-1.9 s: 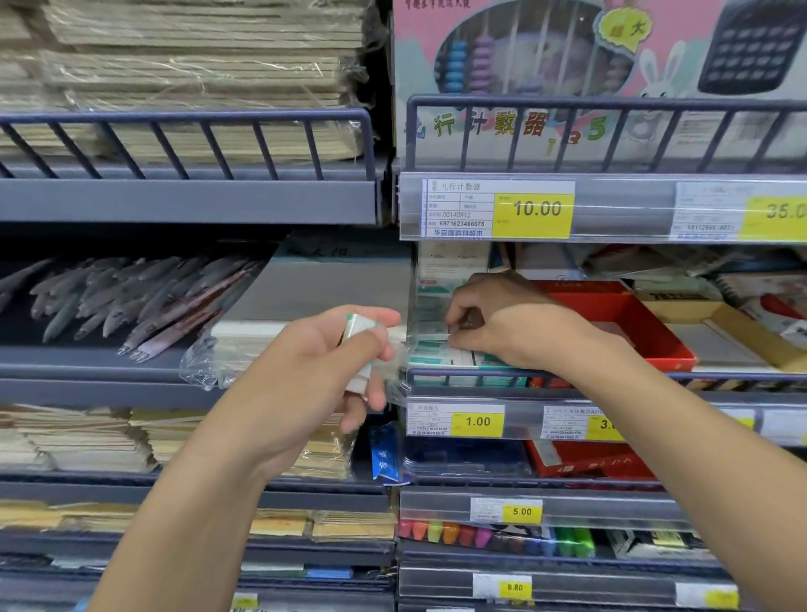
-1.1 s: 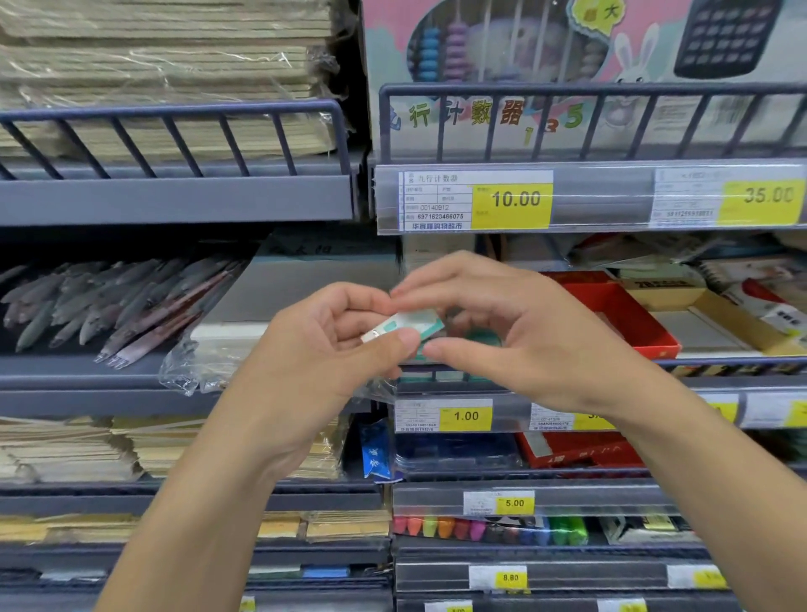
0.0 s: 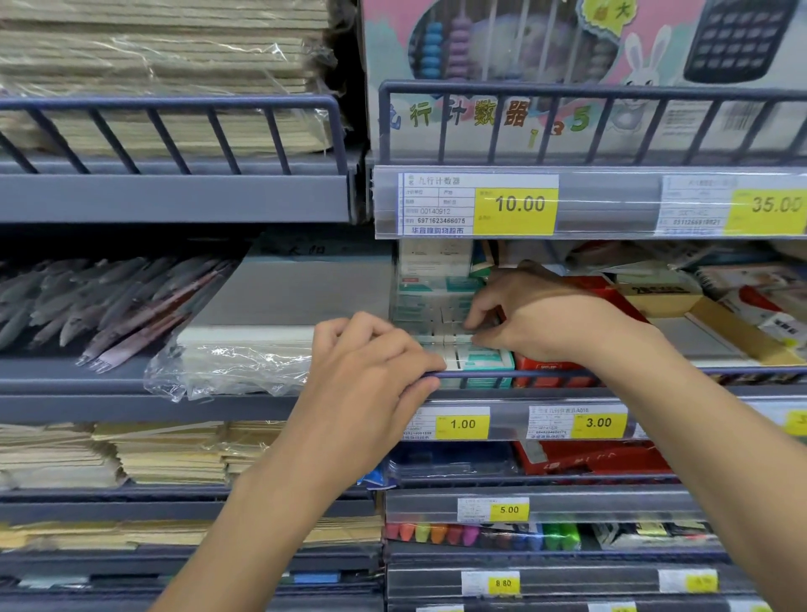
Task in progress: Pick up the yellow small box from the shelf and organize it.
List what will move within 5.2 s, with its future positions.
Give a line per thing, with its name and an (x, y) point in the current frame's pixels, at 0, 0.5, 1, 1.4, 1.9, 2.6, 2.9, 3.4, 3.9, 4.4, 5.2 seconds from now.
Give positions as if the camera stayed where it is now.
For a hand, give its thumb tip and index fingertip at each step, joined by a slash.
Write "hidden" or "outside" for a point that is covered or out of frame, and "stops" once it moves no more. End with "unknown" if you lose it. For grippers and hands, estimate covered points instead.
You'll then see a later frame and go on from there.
left hand: (438, 378)/(441, 372) (370, 362)/(387, 337) outside outside outside outside outside outside outside outside outside
right hand: (469, 332)/(464, 330) (508, 372)/(499, 349) outside outside outside outside outside outside outside outside outside

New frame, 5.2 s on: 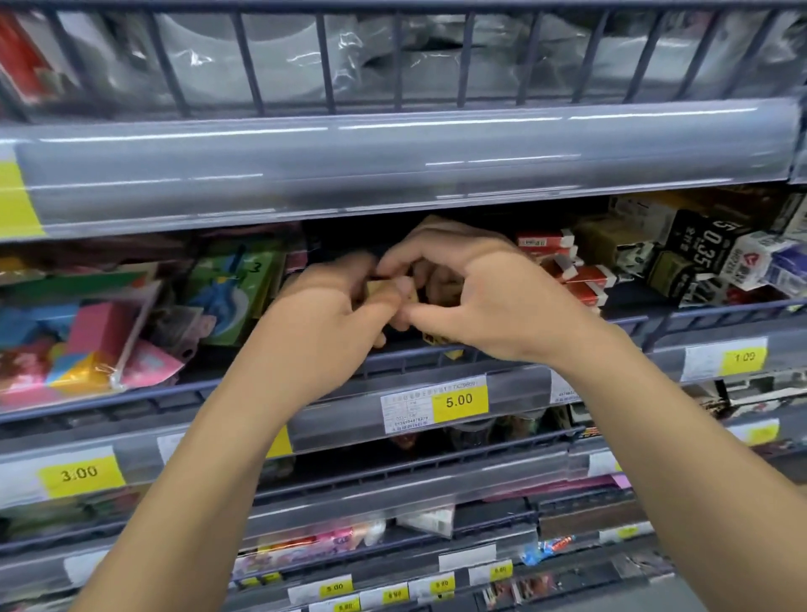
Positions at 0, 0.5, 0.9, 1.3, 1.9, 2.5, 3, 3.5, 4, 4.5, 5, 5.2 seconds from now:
bunch of small yellow boxed erasers: (385, 291) (360, 283) (383, 275) (370, 280) (371, 288) (369, 292) (365, 282) stops
left hand: (403, 278)/(398, 291) (369, 291)/(374, 269) (420, 265)/(422, 263) (404, 280)/(406, 270) (425, 301)/(393, 254) (414, 300)/(403, 289) (412, 293)/(393, 253) (423, 300)/(394, 258) (409, 301)/(403, 264) (414, 302)/(400, 271) (423, 304)/(400, 265) (427, 299)/(394, 254)
right hand: (399, 311)/(381, 275) (439, 323)/(420, 309) (403, 305)/(394, 287) (436, 328)/(407, 308) (383, 293)/(390, 272) (476, 314)/(462, 302) (490, 325)/(467, 308) (430, 271)/(413, 252) (455, 236)/(449, 230) (469, 296)/(470, 260) (471, 287)/(460, 263) (473, 247)/(460, 242)

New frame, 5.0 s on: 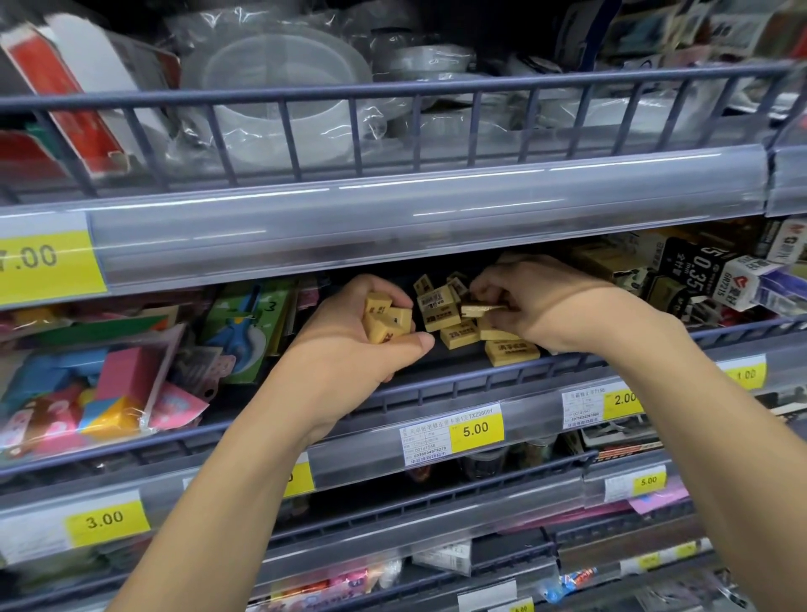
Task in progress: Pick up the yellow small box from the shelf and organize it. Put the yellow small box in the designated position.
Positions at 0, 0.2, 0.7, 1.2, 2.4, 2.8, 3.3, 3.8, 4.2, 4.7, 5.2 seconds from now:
bunch of small yellow boxed erasers: (386, 319) (383, 316) (384, 314) (388, 320) (379, 312) (361, 316) (343, 325) (378, 563) outside outside hidden
small yellow boxed eraser: hidden hidden hidden hidden hidden (435, 315) (439, 291) (520, 582) outside outside outside
left hand: (438, 337)/(414, 301) (441, 332)/(409, 291) (445, 330)/(407, 289) (429, 354)/(418, 302) (407, 335)/(401, 293) (390, 338)/(384, 293) (384, 343)/(371, 299) (421, 594)/(414, 536) outside outside outside
right hand: (479, 317)/(467, 295) (479, 280)/(466, 275) (420, 332)/(415, 323) (488, 324)/(477, 313) (451, 289)/(441, 282) (431, 327)/(425, 296) (433, 303)/(430, 281) outside/(503, 568) outside outside outside

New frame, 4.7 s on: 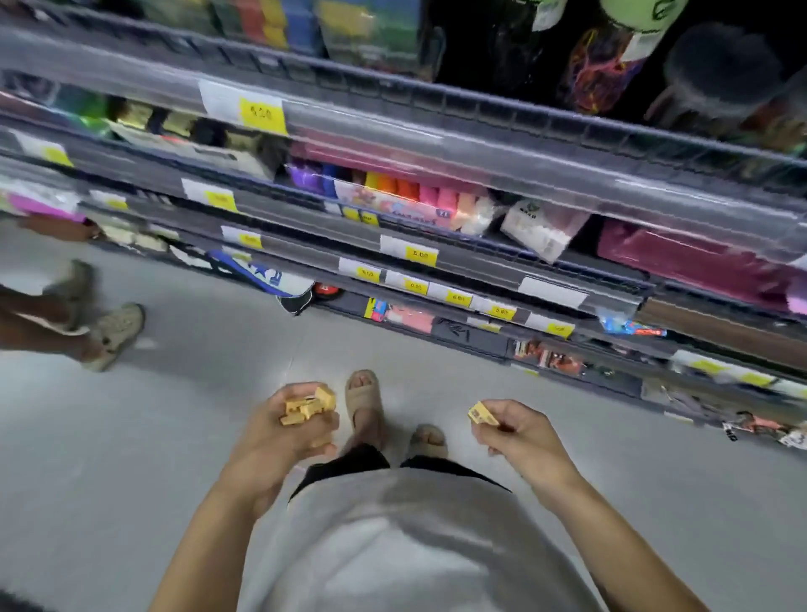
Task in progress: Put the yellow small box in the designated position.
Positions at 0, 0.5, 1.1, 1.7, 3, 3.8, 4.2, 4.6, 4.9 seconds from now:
bunch of small yellow boxed erasers: (309, 406) (137, 541) outside outside outside outside outside outside outside
small yellow boxed eraser: (483, 415) (261, 414) (137, 394) outside outside outside outside outside outside
left hand: (337, 423)/(329, 395) (172, 536)/(153, 512) outside outside outside outside outside outside outside
right hand: (474, 432)/(472, 415) (266, 434)/(256, 416) (144, 410)/(140, 392) outside outside outside outside outside outside

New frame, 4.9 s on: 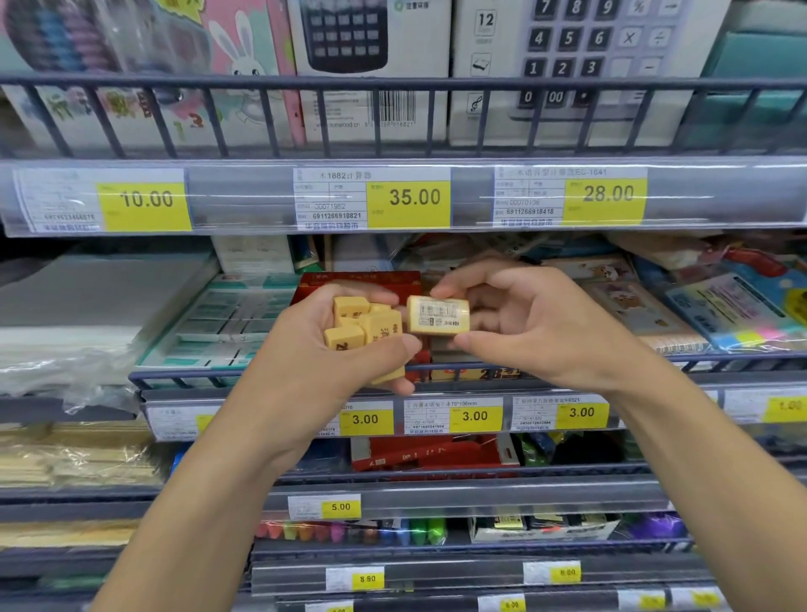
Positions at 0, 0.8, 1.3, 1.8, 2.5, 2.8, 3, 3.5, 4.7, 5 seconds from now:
bunch of small yellow boxed erasers: (366, 329) (350, 325) (352, 324) (346, 320) (366, 323) (372, 327) (368, 322) (359, 322) (354, 323) (335, 316)
small yellow boxed eraser: (439, 315) (477, 309) (463, 327) (445, 320) (444, 318) hidden hidden hidden hidden (445, 314)
small yellow boxed eraser: hidden hidden hidden hidden hidden hidden (399, 324) (423, 310) (422, 307) (478, 299)
left hand: (410, 347)/(392, 307) (392, 345)/(378, 307) (395, 341)/(380, 306) (389, 336)/(380, 303) (413, 340)/(398, 308) (425, 343)/(396, 313) (431, 331)/(412, 319) (414, 340)/(395, 308) (399, 310)/(388, 302) (386, 301)/(368, 300)
right hand: (460, 342)/(440, 301) (486, 296)/(474, 284) (446, 327)/(443, 318) (455, 335)/(448, 320) (440, 330)/(449, 317) (424, 317)/(408, 293) (405, 345)/(384, 307) (437, 302)/(423, 278) (432, 332)/(426, 289) (477, 310)/(477, 288)

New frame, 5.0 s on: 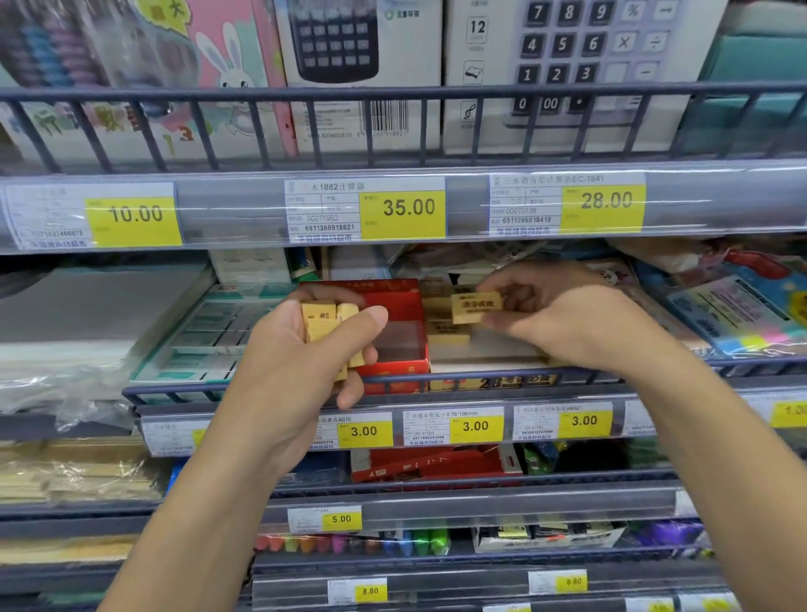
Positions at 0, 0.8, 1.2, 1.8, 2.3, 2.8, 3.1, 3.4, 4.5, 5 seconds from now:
bunch of small yellow boxed erasers: (330, 328) (338, 330) (368, 345) (347, 338) (352, 338) (323, 329) (334, 330) (336, 332) (364, 333) (364, 334)
small yellow boxed eraser: (477, 307) (448, 344) hidden hidden hidden (443, 343) (443, 343) (443, 343) hidden hidden
small yellow boxed eraser: hidden hidden hidden (434, 319) (427, 337) (480, 333) (454, 363) (452, 365) hidden (457, 367)
small yellow boxed eraser: hidden hidden hidden hidden hidden hidden hidden hidden (410, 326) (462, 305)
left hand: (382, 312)/(364, 311) (391, 326)/(372, 320) (438, 379)/(390, 345) (405, 340)/(391, 325) (408, 341)/(397, 330) (378, 321)/(363, 326) (394, 335)/(370, 320) (383, 345)/(370, 324) (391, 314)/(415, 335) (402, 317)/(411, 337)
right hand: (476, 318)/(475, 296) (446, 352)/(445, 335) (393, 342)/(388, 329) (441, 339)/(424, 298) (421, 360)/(399, 299) (486, 340)/(483, 315) (457, 361)/(457, 348) (455, 356)/(456, 352) (409, 351)/(392, 287) (454, 323)/(453, 279)

